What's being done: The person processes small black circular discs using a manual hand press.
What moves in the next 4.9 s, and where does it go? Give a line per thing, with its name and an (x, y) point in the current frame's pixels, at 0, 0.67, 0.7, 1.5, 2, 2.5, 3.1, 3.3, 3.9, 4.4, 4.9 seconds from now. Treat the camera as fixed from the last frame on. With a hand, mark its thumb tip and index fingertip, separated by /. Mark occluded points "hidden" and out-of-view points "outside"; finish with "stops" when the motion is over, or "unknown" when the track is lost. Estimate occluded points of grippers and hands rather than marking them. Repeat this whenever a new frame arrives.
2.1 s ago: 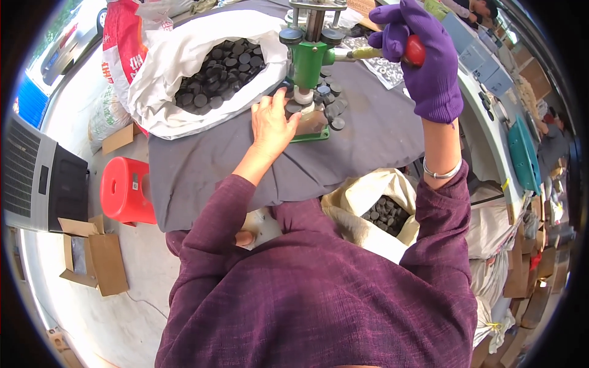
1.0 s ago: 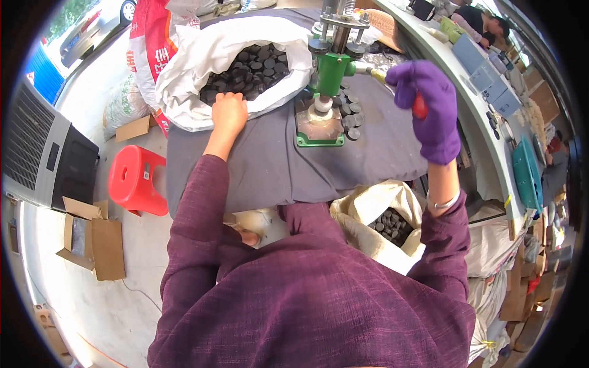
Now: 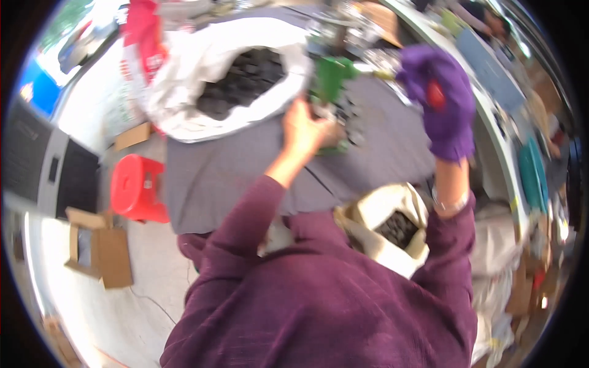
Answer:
press lever with red knob: (398, 83) (392, 114) (393, 113) (400, 105) (400, 85) (401, 73) (398, 65) (413, 66) (413, 83) (405, 81) (386, 108)
small black disc: hidden hidden hidden hidden hidden hidden (287, 115) (307, 117) (318, 118) (326, 119) hidden
left hand: (333, 121)/(311, 91) (338, 127)/(315, 94) (338, 128)/(314, 94) (293, 111)/(288, 97) (270, 102)/(264, 101) (249, 102)/(245, 94) (296, 122)/(290, 101) (313, 122)/(307, 99) (336, 129)/(325, 108) (334, 125)/(314, 92) (316, 122)/(302, 91)
right hand: (439, 68)/(416, 63) (400, 154)/(392, 155) (400, 153)/(392, 154) (411, 133)/(400, 123) (439, 74)/(418, 80) (404, 50)/(388, 50) (398, 30)/(386, 14) (420, 11)/(399, 15) (452, 65)/(443, 44) (448, 57)/(423, 47) (390, 149)/(384, 153)

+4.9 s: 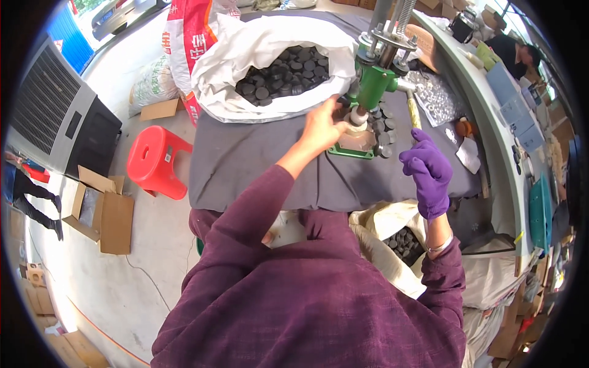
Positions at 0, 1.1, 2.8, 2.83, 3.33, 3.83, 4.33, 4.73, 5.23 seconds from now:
press lever with red knob: (415, 118) (419, 90) (427, 93) (425, 92) (420, 76) (439, 88) stops
small black disc: hidden (370, 157) (457, 220) (446, 219) (357, 175) (359, 169) (341, 141) (374, 160) (409, 147)
left hand: (344, 123)/(335, 92) (376, 183)/(380, 174) (465, 238)/(486, 222) (448, 229)/(468, 215) (356, 169)/(359, 163) (357, 164)/(360, 158) (335, 140)/(340, 132) (369, 155)/(374, 148) (374, 152)/(378, 144)
right hand: (414, 156)/(408, 159) (469, 83)/(447, 80) (466, 92)/(445, 92) (463, 89)/(440, 91) (436, 48)/(420, 47) (463, 38)/(440, 45) (471, 34)/(445, 46) (472, 40)/(443, 50) (468, 36)/(449, 31)

